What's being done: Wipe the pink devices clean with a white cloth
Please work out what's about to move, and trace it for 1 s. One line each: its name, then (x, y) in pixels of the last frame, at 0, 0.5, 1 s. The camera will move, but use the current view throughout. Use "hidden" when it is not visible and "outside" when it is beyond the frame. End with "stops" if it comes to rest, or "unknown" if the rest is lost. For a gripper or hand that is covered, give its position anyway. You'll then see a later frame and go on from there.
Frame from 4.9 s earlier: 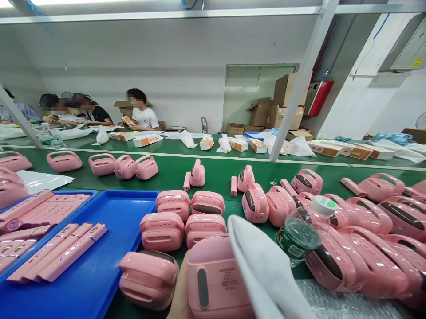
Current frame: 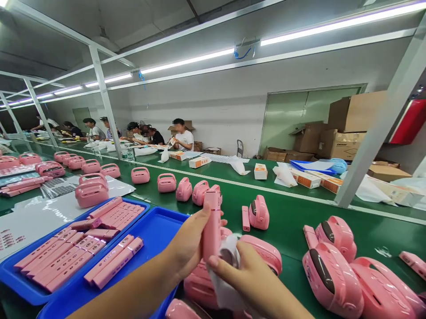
white cloth: (228, 270) (240, 232) (245, 216)
pink stick microphone: (212, 226) (226, 208) (232, 200)

